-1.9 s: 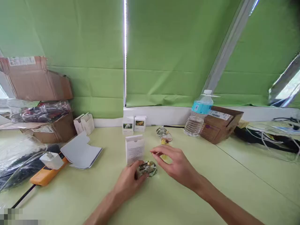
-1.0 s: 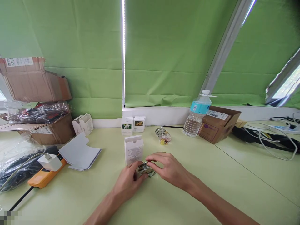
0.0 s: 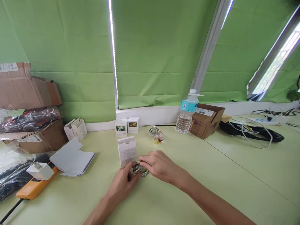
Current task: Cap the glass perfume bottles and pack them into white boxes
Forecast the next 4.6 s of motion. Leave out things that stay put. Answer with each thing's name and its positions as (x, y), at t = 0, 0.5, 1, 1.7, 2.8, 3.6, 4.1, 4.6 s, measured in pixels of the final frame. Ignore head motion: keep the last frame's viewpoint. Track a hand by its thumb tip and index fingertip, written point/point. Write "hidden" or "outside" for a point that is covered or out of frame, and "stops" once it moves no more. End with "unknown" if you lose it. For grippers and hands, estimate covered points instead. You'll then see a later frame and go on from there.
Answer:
right hand: (141, 162)/(145, 170) (139, 162)/(142, 163) (138, 162)/(145, 165) (138, 161)/(147, 164) (162, 162)/(156, 161) (148, 161)/(142, 160) (145, 161)/(137, 159) (143, 162)/(136, 162)

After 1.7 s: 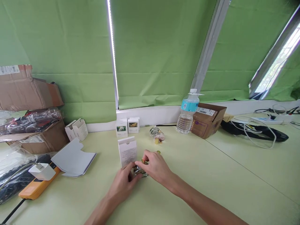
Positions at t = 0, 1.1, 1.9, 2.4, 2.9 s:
right hand: (138, 161)/(147, 164) (163, 162)/(157, 161) (148, 161)/(142, 160) (145, 161)/(137, 159) (143, 162)/(136, 162)

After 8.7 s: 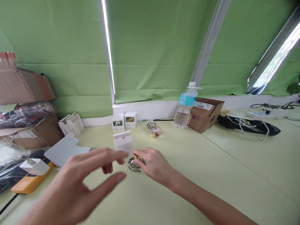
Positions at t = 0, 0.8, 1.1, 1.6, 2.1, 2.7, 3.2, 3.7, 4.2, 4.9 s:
clear glass perfume bottle: (135, 165) (135, 165) (134, 165) (134, 165) (135, 164) (130, 158) (130, 151) (130, 150) (130, 154) hidden
gold perfume cap: (136, 156) (136, 156) (136, 156) (136, 155) (135, 157) (143, 149) (146, 153) (144, 155) (139, 152) (134, 158)
white box with yellow flower picture: (123, 143) (123, 143) (123, 143) (123, 143) (122, 146) (124, 148) (128, 155) (128, 154) (130, 153) (131, 156)
right hand: (136, 159)/(133, 158) (135, 160)/(131, 156) (134, 160)/(132, 155) (132, 160)/(136, 159) (132, 167)/(134, 161) (133, 162)/(131, 152) (137, 157)/(132, 145) (140, 154)/(132, 145) (137, 159)/(131, 150) (132, 164)/(129, 156)

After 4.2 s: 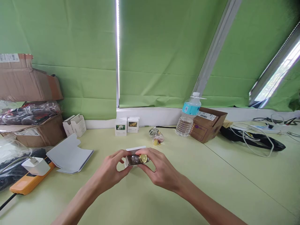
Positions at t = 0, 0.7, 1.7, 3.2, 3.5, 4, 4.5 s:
gold perfume cap: (143, 158) (139, 165) hidden (134, 154) hidden hidden hidden
left hand: (129, 166)/(134, 157) (131, 168)/(136, 160) (128, 169)/(136, 161) (130, 159)/(132, 156) (130, 158)/(132, 161) (129, 156)/(131, 160) (129, 155)/(131, 152)
right hand: (141, 166)/(136, 156) (137, 171)/(133, 162) (139, 166)/(137, 169) (143, 160)/(137, 153) (145, 155)/(140, 153) (143, 154)/(140, 155) (142, 156)/(140, 149)

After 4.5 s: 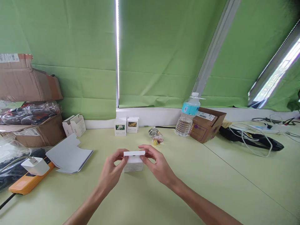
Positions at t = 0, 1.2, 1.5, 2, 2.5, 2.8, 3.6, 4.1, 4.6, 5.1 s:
white box with yellow flower picture: (134, 161) (134, 162) (133, 162) (131, 160) (132, 163) (132, 164) (132, 156) (133, 133) (134, 128) (132, 127)
left hand: (128, 155)/(130, 152) (129, 158)/(132, 155) (129, 157)/(131, 156) (129, 157)/(128, 161) (132, 164)/(126, 151) (133, 166)/(132, 158) (129, 163)/(130, 154) (127, 164)/(128, 162) (127, 162)/(128, 161) (127, 160)/(129, 162)
right hand: (142, 156)/(139, 149) (140, 158)/(135, 151) (141, 157)/(135, 151) (141, 162)/(141, 147) (132, 176)/(131, 161) (136, 170)/(138, 153) (139, 160)/(133, 147) (140, 138)/(133, 126) (137, 130)/(132, 121) (126, 131)/(129, 120)

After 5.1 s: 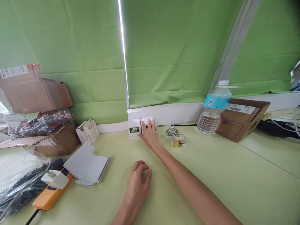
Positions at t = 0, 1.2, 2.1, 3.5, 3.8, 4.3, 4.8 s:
left hand: (149, 170)/(152, 172) (146, 165)/(148, 169) (133, 158)/(131, 158) (114, 129)/(99, 132) (109, 130)/(97, 130) (105, 131)/(89, 136) (103, 133)/(94, 133)
right hand: (141, 134)/(143, 121) (143, 131)/(146, 122) (144, 158)/(147, 166) stops

